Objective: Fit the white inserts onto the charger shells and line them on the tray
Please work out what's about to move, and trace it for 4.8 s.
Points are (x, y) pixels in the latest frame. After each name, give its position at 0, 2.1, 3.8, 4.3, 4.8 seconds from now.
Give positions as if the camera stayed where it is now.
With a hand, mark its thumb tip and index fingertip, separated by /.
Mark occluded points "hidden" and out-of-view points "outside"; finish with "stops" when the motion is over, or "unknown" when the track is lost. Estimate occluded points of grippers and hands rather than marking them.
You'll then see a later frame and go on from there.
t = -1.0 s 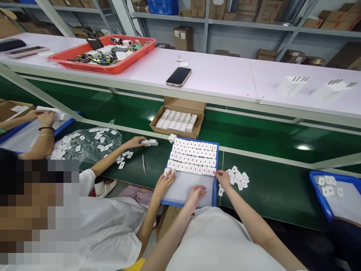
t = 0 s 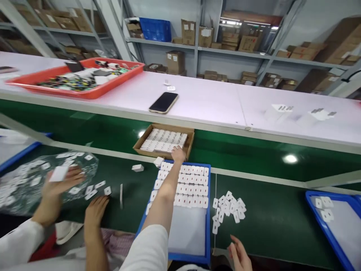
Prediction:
white charger shell: (177, 148) (237, 246) outside outside outside
white slotted insert: hidden (249, 232) hidden hidden outside
left hand: (185, 151)/(181, 148) (247, 261)/(234, 222) outside/(147, 268) outside/(144, 250) outside/(180, 263)
right hand: (233, 244)/(231, 237) (256, 234)/(248, 227) (47, 198)/(47, 193) outside/(6, 219) outside

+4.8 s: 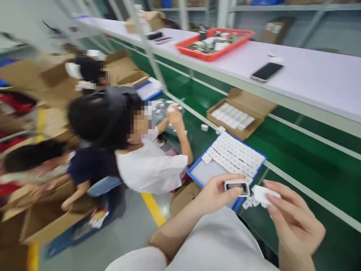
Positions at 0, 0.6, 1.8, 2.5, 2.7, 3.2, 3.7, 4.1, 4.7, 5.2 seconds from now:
white charger shell: (237, 187) (263, 199) (268, 206) (268, 207) (270, 207) (269, 209) (262, 204) (255, 200) (240, 192) (221, 169)
white slotted insert: (265, 196) (267, 202) (268, 210) (268, 211) (270, 212) (269, 212) (262, 209) (253, 206) (242, 194) (221, 168)
left hand: (243, 189)/(246, 179) (257, 182)/(268, 194) (266, 201)/(277, 204) (265, 206)/(274, 204) (261, 205)/(275, 205) (264, 201)/(273, 207) (259, 204)/(267, 201) (249, 204)/(254, 194) (237, 196)/(238, 189) (224, 167)/(225, 171)
right hand: (271, 210)/(273, 204) (276, 216)/(268, 202) (278, 216)/(276, 207) (269, 221)/(276, 207) (270, 221)/(277, 206) (280, 228)/(285, 203) (268, 208)/(264, 196) (259, 209)/(258, 196) (238, 197)/(241, 186) (224, 192)/(230, 181)

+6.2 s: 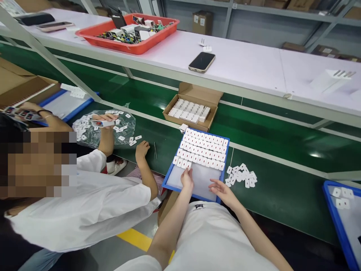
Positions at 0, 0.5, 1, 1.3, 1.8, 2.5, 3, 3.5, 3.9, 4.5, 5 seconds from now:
white charger shell: hidden hidden hidden (192, 118) (193, 116) (231, 156) (233, 176) (218, 178) (225, 188) (225, 190) (221, 193)
white slotted insert: hidden hidden hidden hidden hidden hidden hidden hidden (228, 184) (246, 177) (223, 196)
left hand: (186, 167)/(187, 167) (191, 168)/(193, 171) (197, 118)/(194, 117) (198, 120)/(194, 118) (199, 118)/(195, 116) (222, 155)/(229, 153) (236, 177)/(236, 167) (216, 173)/(222, 174) (228, 189)/(228, 180) (226, 175)/(232, 182) (219, 177)/(229, 182)
right hand: (212, 188)/(210, 181) (220, 183)/(215, 180) (235, 182)/(229, 183) (240, 180)/(234, 181) (243, 177)/(237, 179) (234, 162)/(236, 147) (237, 183)/(243, 168) (244, 175)/(243, 174) (225, 184)/(228, 183) (247, 183)/(241, 171) (227, 200)/(222, 195)

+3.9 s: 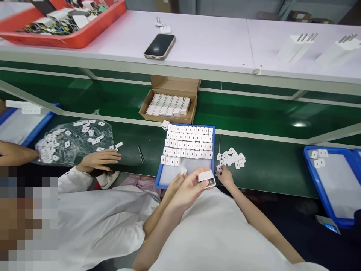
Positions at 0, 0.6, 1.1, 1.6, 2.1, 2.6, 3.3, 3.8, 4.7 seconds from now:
white charger shell: (206, 179) (205, 182) (201, 186) (204, 188) (204, 187) (200, 190) (198, 185) stops
white slotted insert: (219, 170) (226, 164) (202, 189) (206, 188) (206, 189) (202, 193) (199, 187) (199, 195) (200, 204)
left hand: (209, 180)/(210, 170) (201, 168)/(212, 172) (196, 171)/(209, 172) (204, 187)/(213, 178) (203, 192)/(210, 177) (194, 186)/(205, 181) (189, 185)/(203, 179) (182, 182)/(203, 177) (187, 178)/(202, 175)
right hand: (216, 171)/(219, 169) (228, 169)/(221, 158) (208, 191)/(199, 189) (210, 192)/(203, 188) (212, 188)/(209, 176) (206, 191)/(206, 183) (205, 192)/(200, 177) (207, 195)/(199, 193) (208, 204)/(199, 197)

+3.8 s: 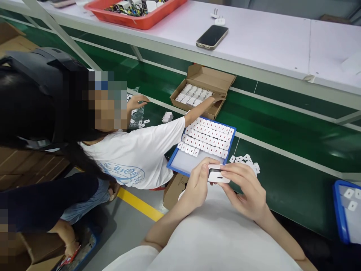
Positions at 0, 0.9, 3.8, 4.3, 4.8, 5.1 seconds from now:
white charger shell: (218, 172) (217, 172) hidden hidden (198, 180) (206, 181)
white slotted insert: (219, 178) (218, 186) hidden hidden (202, 181) (207, 184)
right hand: (224, 182)/(223, 175) (223, 191)/(220, 179) unknown

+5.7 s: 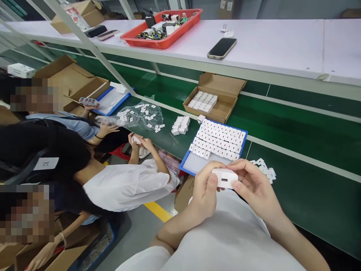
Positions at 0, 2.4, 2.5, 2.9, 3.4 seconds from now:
white charger shell: (225, 178) (196, 197) (204, 201) (205, 205) (205, 189)
white slotted insert: (225, 181) (199, 202) (207, 207) (207, 213) (205, 192)
metal tweezers: (174, 139) hidden (273, 232) (291, 214) (317, 188)
left hand: (213, 174)/(228, 172) (184, 215)/(203, 185) (193, 215)/(209, 189) (190, 215)/(210, 196) (195, 184)/(210, 181)

